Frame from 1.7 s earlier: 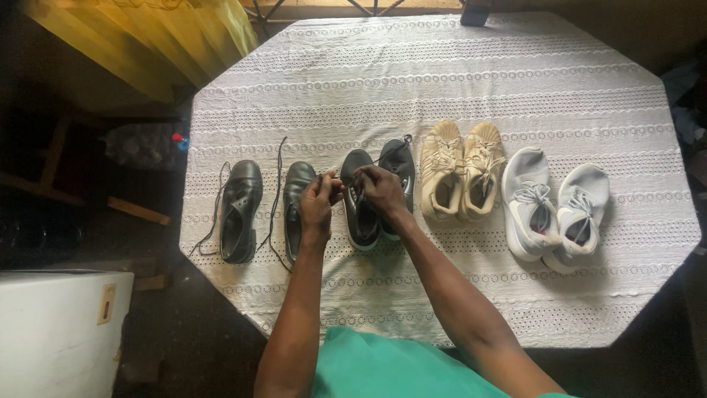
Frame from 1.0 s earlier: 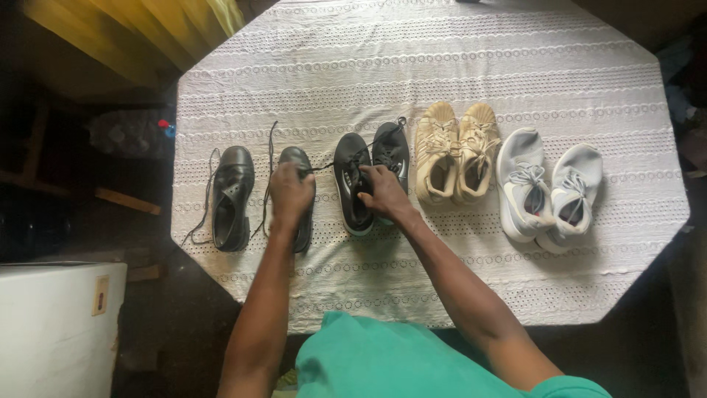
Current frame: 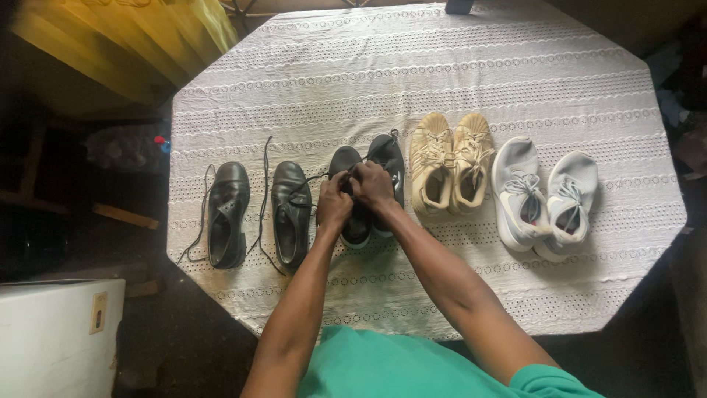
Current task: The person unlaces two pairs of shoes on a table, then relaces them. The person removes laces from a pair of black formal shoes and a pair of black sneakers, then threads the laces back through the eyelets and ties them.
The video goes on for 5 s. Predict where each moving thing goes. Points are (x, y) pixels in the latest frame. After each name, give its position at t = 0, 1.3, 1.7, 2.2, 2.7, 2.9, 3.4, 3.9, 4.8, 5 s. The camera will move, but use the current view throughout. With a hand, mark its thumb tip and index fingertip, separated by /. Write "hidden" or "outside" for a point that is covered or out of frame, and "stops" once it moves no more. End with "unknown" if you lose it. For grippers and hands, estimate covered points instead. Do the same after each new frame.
black sneaker with white sole: (350, 197) (351, 195) (353, 188) (350, 190) (351, 193) (348, 196) (349, 244) (359, 234) stops
flat black sneaker lace: (344, 178) (354, 169) (353, 162) (351, 169) (340, 188) (335, 202) (352, 227) (391, 213) (351, 219) (349, 221)
left hand: (342, 193)/(345, 173) (351, 174)/(353, 170) (361, 150)/(361, 149) (352, 176)/(352, 172) (330, 195)/(336, 197) (337, 212)/(338, 213) (363, 251)/(362, 242) (363, 225)/(357, 212) (348, 215)/(344, 216) (346, 216)/(341, 216)
right hand: (352, 178)/(358, 174) (369, 159)/(364, 161) (352, 174)/(348, 171) (361, 154)/(355, 150) (362, 202)/(366, 187) (361, 206)/(362, 197) (365, 255)/(364, 226) (425, 231)/(417, 204) (352, 226)/(356, 214) (352, 221)/(357, 214)

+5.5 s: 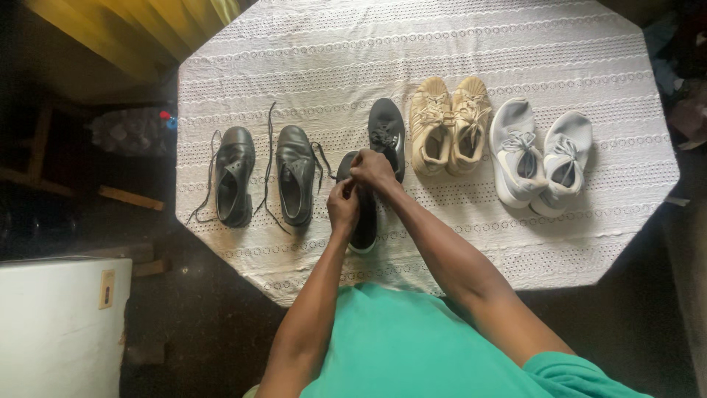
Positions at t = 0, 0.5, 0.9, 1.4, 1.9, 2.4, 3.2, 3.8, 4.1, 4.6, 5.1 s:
flat black sneaker lace: (352, 180) (351, 179) (349, 179) (346, 180) (336, 177) (337, 169) (365, 157) (346, 181) (335, 183) (323, 177) (280, 199)
left hand: (357, 185)/(354, 180) (354, 180)/(357, 181) (352, 184)/(353, 181) (346, 180)/(349, 181) (355, 190)/(359, 189) (335, 168)/(342, 163) (359, 173)/(360, 167) (341, 183)/(336, 178) (342, 186)/(339, 184) (322, 182)/(321, 179) (294, 198)/(306, 200)
right hand: (354, 172)/(355, 167) (350, 176)/(350, 167) (351, 179)/(349, 167) (353, 177)/(350, 167) (336, 173)/(338, 170) (353, 178)/(352, 175) (371, 143)/(365, 140) (350, 194)/(350, 190) (349, 190)/(345, 178) (336, 172)/(336, 173) (275, 193)/(271, 190)

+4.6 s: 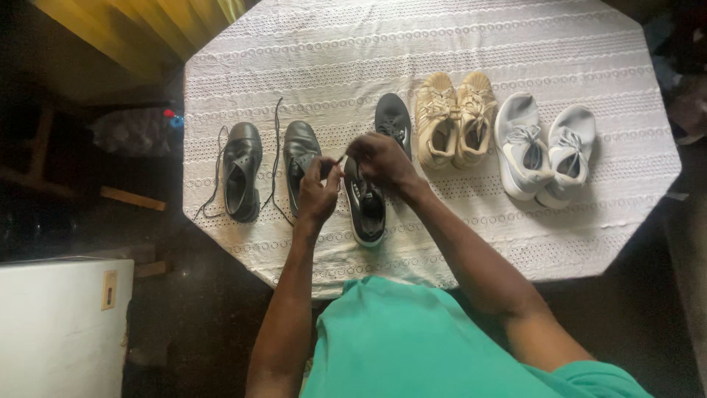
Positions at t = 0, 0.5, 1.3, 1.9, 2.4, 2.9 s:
black sneaker with white sole: (366, 199) (366, 199) (366, 199) (365, 189) (365, 168) (371, 169)
flat black sneaker lace: (339, 161) (301, 178) (254, 231) (323, 193) (332, 186) (335, 180)
left hand: (338, 167)/(337, 164) (314, 178)/(325, 181) (224, 193)/(240, 198) (332, 161)/(336, 166) (339, 144)/(340, 148) (349, 134)/(330, 122)
right hand: (352, 156)/(352, 158) (298, 170)/(293, 168) (267, 247)/(258, 239) (386, 201)/(386, 191) (383, 180)/(386, 168) (374, 183)/(373, 172)

